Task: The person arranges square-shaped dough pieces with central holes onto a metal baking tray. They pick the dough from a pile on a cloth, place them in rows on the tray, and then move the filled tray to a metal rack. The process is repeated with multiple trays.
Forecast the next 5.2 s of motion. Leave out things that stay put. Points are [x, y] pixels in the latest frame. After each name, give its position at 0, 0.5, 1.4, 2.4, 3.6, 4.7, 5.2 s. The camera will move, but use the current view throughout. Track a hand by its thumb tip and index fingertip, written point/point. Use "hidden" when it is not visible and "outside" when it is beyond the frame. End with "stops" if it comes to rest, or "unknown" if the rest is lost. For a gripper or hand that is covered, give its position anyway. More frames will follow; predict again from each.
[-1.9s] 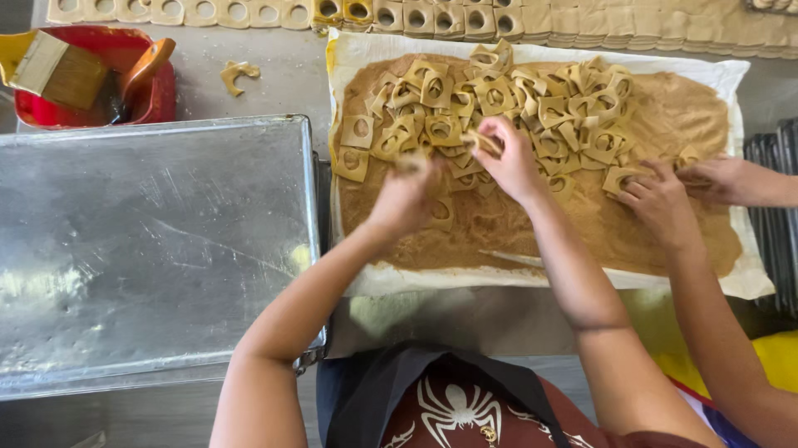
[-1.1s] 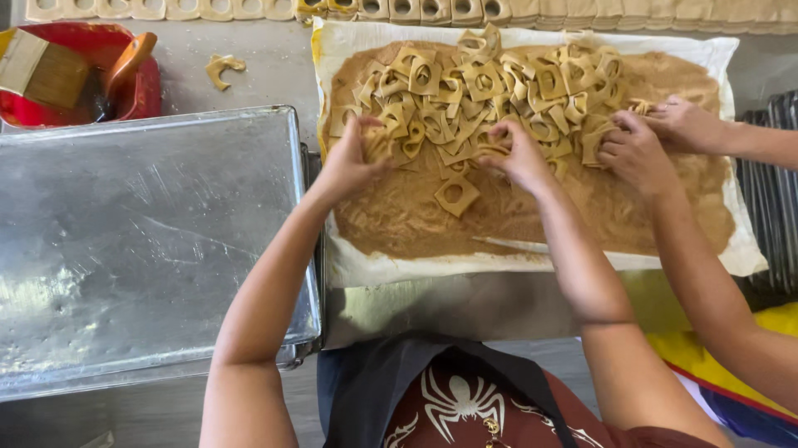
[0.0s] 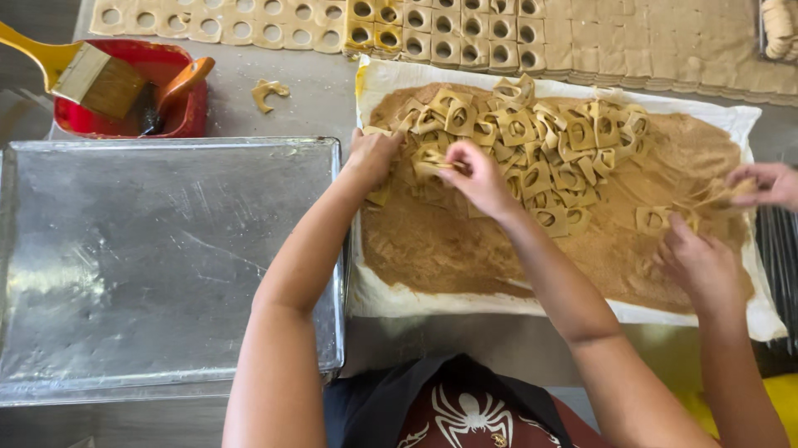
bunch of holed dough squares: [378, 137] [387, 116] [385, 153] [411, 175] [409, 178] [444, 172] [418, 172]
bunch of holed dough squares: [436, 167] [464, 229] [421, 137] [448, 187] [478, 221] [511, 216] [462, 177]
left hand: [381, 159]/[397, 137] [399, 120]/[392, 99] [388, 176]/[397, 168] [396, 186]/[407, 154] [416, 186]/[416, 156] [451, 214]/[456, 190] [412, 164]/[411, 134]
right hand: [443, 173]/[445, 166] [448, 263]/[449, 233] [429, 152]/[420, 142] [446, 208]/[445, 187] [483, 218]/[492, 199] [523, 210]/[527, 199] [448, 192]/[463, 159]

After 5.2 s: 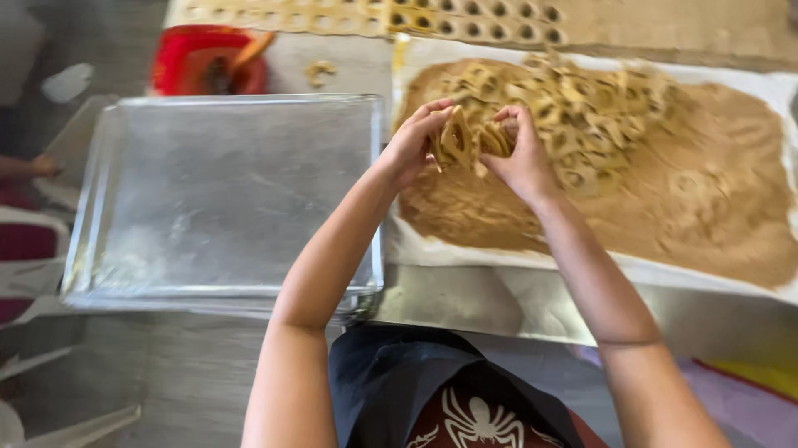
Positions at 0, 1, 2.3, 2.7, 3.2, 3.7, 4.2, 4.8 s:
bunch of holed dough squares: [451, 139] [175, 147] [160, 193] [179, 182] [118, 182] [133, 222] [107, 272] [90, 261]
bunch of holed dough squares: [493, 141] [218, 135] [214, 131] [190, 168] [188, 170] [189, 221] [176, 262] [240, 162]
left hand: [446, 129]/[447, 106] [169, 136]/[172, 118] [159, 174]/[175, 162] [174, 166]/[185, 151] [121, 179]/[125, 160] [135, 198]/[140, 182] [113, 258]/[123, 245] [81, 270]/[93, 253]
right hand: [479, 154]/[494, 123] [226, 125]/[212, 110] [221, 115]/[207, 102] [204, 159]/[184, 138] [202, 173]/[189, 157] [198, 206]/[180, 195] [191, 253]/[171, 244] [246, 151]/[252, 143]

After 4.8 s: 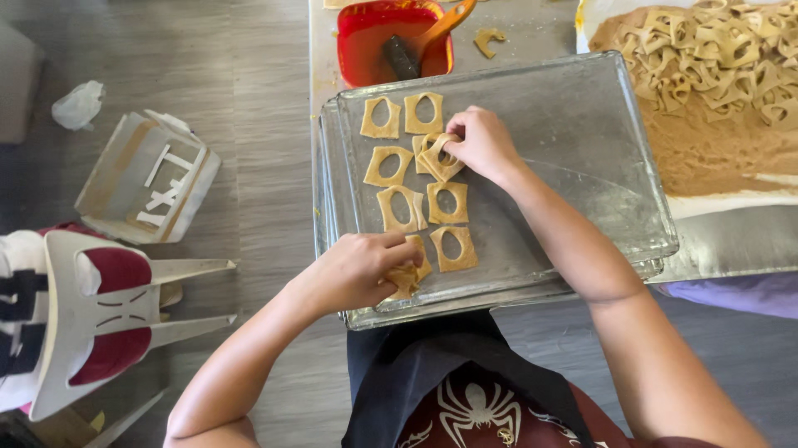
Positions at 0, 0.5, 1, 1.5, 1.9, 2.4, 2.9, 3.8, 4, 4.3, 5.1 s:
bunch of holed dough squares: [407, 271] [485, 232] [480, 168] [475, 212] [485, 263] [521, 258] [545, 239] hidden hidden hidden hidden
bunch of holed dough squares: [439, 157] [491, 118] [513, 113] hidden hidden hidden hidden hidden hidden hidden hidden
square dough piece with hole: hidden hidden hidden hidden hidden [469, 154] [497, 163] [511, 152] stops
misshapen dough piece with hole: hidden hidden hidden hidden hidden hidden hidden [618, 152] [611, 148] [638, 157] [509, 247]
left hand: [393, 283]/[414, 261] [481, 237]/[494, 225] [473, 151]/[480, 140] [474, 198]/[483, 187] [479, 256]/[488, 245] [519, 266]/[531, 252] [542, 231]/[558, 218] [577, 176]/[581, 161] [579, 193]/[583, 180] [526, 238]/[520, 227] [523, 266]/[512, 254]
right hand: [447, 145]/[452, 135] [494, 111]/[496, 95] [505, 110]/[501, 89] [511, 163]/[513, 146] [516, 220]/[512, 205] [481, 164]/[479, 153] [510, 162]/[511, 153] [620, 168]/[612, 149] [624, 158]/[618, 152] [647, 148]/[637, 143] [535, 264]/[522, 249]

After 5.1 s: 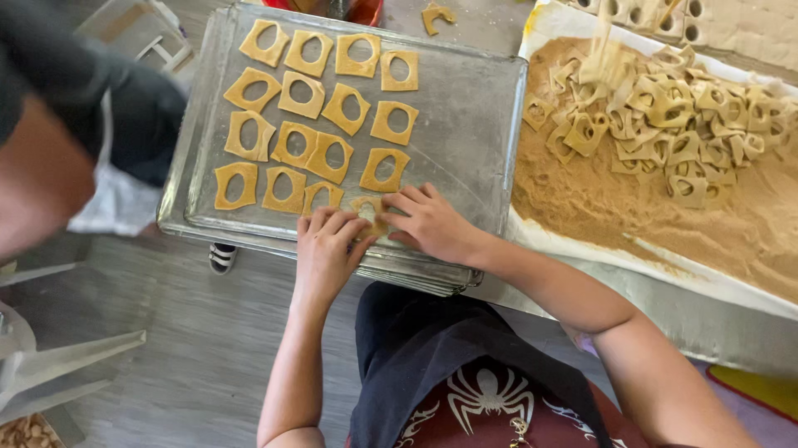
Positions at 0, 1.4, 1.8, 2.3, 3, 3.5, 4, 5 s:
misshapen dough piece with hole: [367, 214] [404, 203] stops
small stack of holed dough squares: hidden [542, 111] [561, 133] [554, 175] [548, 71] [553, 117] [543, 139] [567, 23]
small stack of holed dough squares: hidden hidden [596, 179] [611, 197] [559, 155] [590, 165] [586, 178] [580, 167]
left hand: [376, 237]/[366, 222] [541, 132]/[544, 126] [546, 136]/[554, 126] [544, 203]/[550, 190] [542, 92]/[550, 82] [551, 115]/[547, 119] [553, 164]/[551, 158] [569, 27]/[569, 16]
right hand: [395, 240]/[382, 220] [576, 158]/[582, 141] [617, 168]/[617, 158] [620, 202]/[617, 197] [569, 158]/[568, 146] [592, 167]/[591, 157] [586, 183]/[591, 180] [585, 177]/[578, 171]

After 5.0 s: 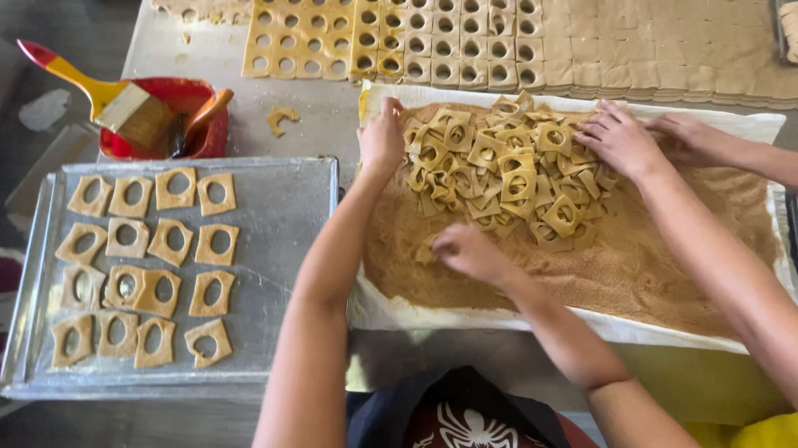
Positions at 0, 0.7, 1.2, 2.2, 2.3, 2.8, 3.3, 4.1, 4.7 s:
metal baking tray: [191, 268] [191, 268] [191, 268] [191, 268] [191, 268] [191, 268] [191, 268] [191, 268] [213, 248]
small stack of holed dough squares: [397, 115] [402, 153] [407, 215] [288, 195] [281, 198] [274, 234] [270, 277] [258, 327] hidden
small stack of holed dough squares: [429, 250] [455, 164] [452, 253] [318, 182] [316, 187] [325, 222] [321, 265] hidden hidden
square dough piece with hole: hidden hidden hidden hidden hidden hidden hidden [425, 202] [422, 259]
left hand: [399, 118]/[396, 108] [409, 161]/[403, 144] [409, 235]/[426, 220] [290, 178]/[291, 165] [283, 185]/[285, 171] [280, 224]/[280, 215] [277, 268]/[279, 254] [260, 331]/[264, 308] [53, 343]/[34, 341]
right hand: [436, 259]/[427, 254] [450, 179]/[450, 164] [455, 269]/[451, 250] [326, 172]/[315, 158] [323, 172]/[311, 161] [329, 209]/[319, 198] [323, 254]/[321, 242] [433, 200]/[435, 191] [413, 280]/[420, 264]

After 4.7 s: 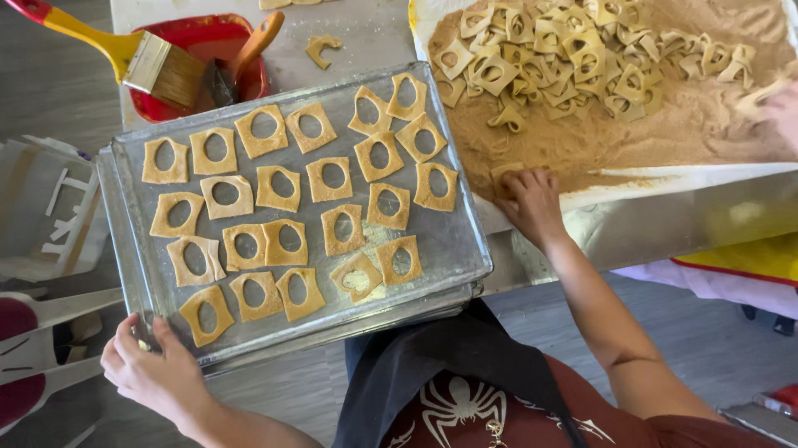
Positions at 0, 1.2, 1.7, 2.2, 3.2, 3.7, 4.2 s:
metal baking tray: [293, 205] [291, 208] [297, 204] [297, 202] [344, 243] [367, 274] outside
square dough piece with hole: [509, 178] [454, 239] [452, 240] [466, 248] stops
left hand: [163, 327]/[143, 328] [144, 327]/[129, 323] [150, 321]/[133, 315] [139, 319]/[131, 314] [176, 388]/[136, 407] outside/[276, 443] outside
right hand: [501, 202]/[509, 183] [470, 197]/[471, 201] [469, 241]/[473, 231] [484, 216]/[485, 208] [491, 176]/[478, 170] [458, 157]/[441, 157] [274, 232]/[255, 236]

